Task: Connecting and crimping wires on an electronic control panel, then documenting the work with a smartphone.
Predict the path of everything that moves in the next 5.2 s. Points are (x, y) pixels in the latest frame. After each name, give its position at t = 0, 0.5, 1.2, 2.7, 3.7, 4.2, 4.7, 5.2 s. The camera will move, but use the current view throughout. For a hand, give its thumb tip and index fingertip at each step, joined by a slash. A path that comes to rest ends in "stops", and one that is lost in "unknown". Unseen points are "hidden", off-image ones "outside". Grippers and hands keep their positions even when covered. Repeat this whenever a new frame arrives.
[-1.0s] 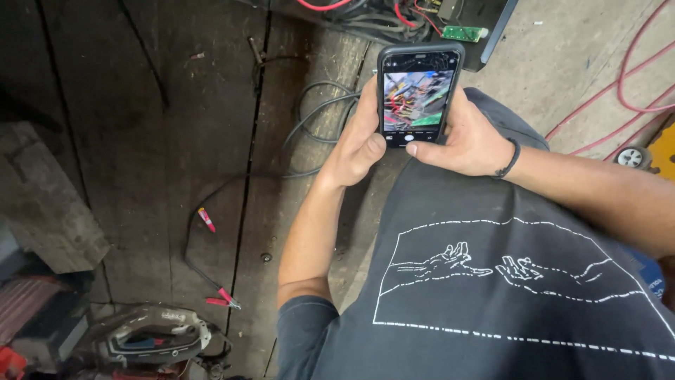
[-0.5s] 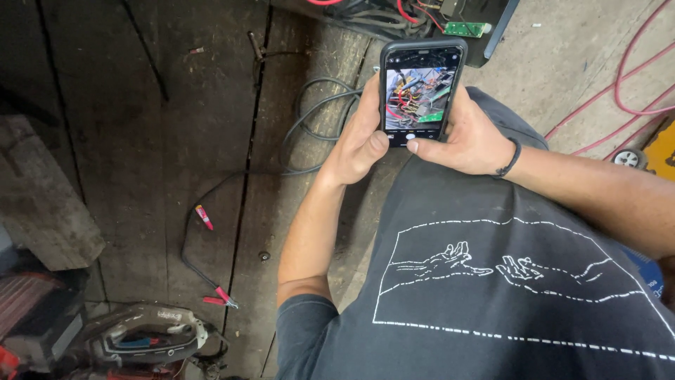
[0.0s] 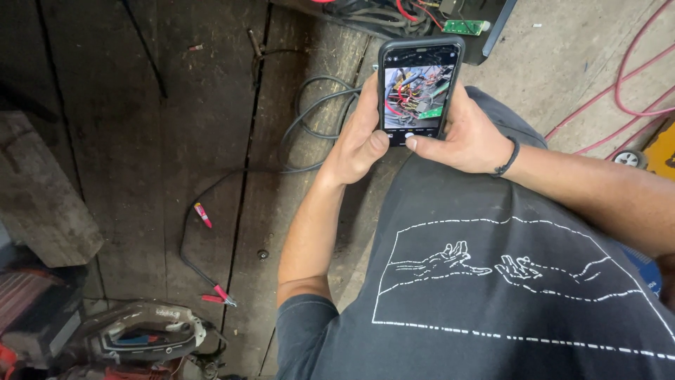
smartphone in black case: (418, 91) (418, 90) (415, 93) (497, 18) outside outside outside outside
left hand: (383, 136)/(397, 67) (386, 135)/(398, 67) (375, 143)/(398, 70) (493, 81)/(466, 102) (541, 56)/(507, 71) outside outside outside
right hand: (410, 141)/(420, 79) (411, 138)/(420, 82) (428, 156)/(418, 88) (556, 58)/(502, 18) (619, 15)/outside outside outside outside

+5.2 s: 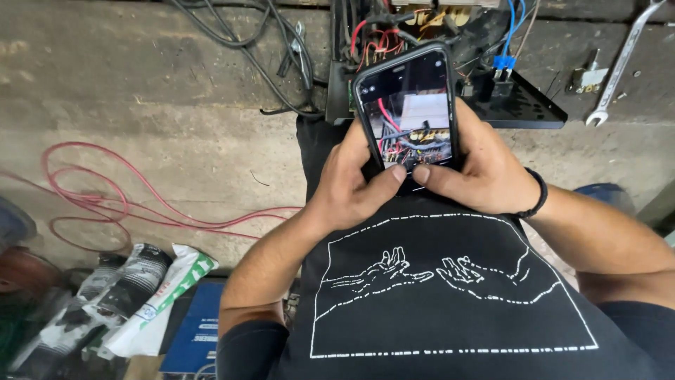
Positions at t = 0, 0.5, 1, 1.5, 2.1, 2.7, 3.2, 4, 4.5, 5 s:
smartphone in black case: (409, 114) (397, 128) (396, 131) (394, 133) (394, 133) (394, 133) (393, 132) (326, 133) (95, 23) (110, 48)
left hand: (402, 166)/(398, 115) (388, 175)/(383, 129) (389, 182)/(387, 134) (381, 187)/(387, 137) (382, 186)/(386, 134) (380, 185)/(386, 134) (381, 185)/(388, 136) (292, 173)/(313, 123) (84, 31)/(93, 2) (78, 36)/(89, 36)
right hand: (416, 170)/(414, 105) (424, 165)/(407, 120) (429, 169)/(407, 120) (423, 176)/(405, 114) (421, 185)/(403, 114) (422, 185)/(405, 112) (420, 184)/(403, 116) (340, 194)/(341, 117) (248, 179)/(265, 137) (253, 178)/(267, 142)

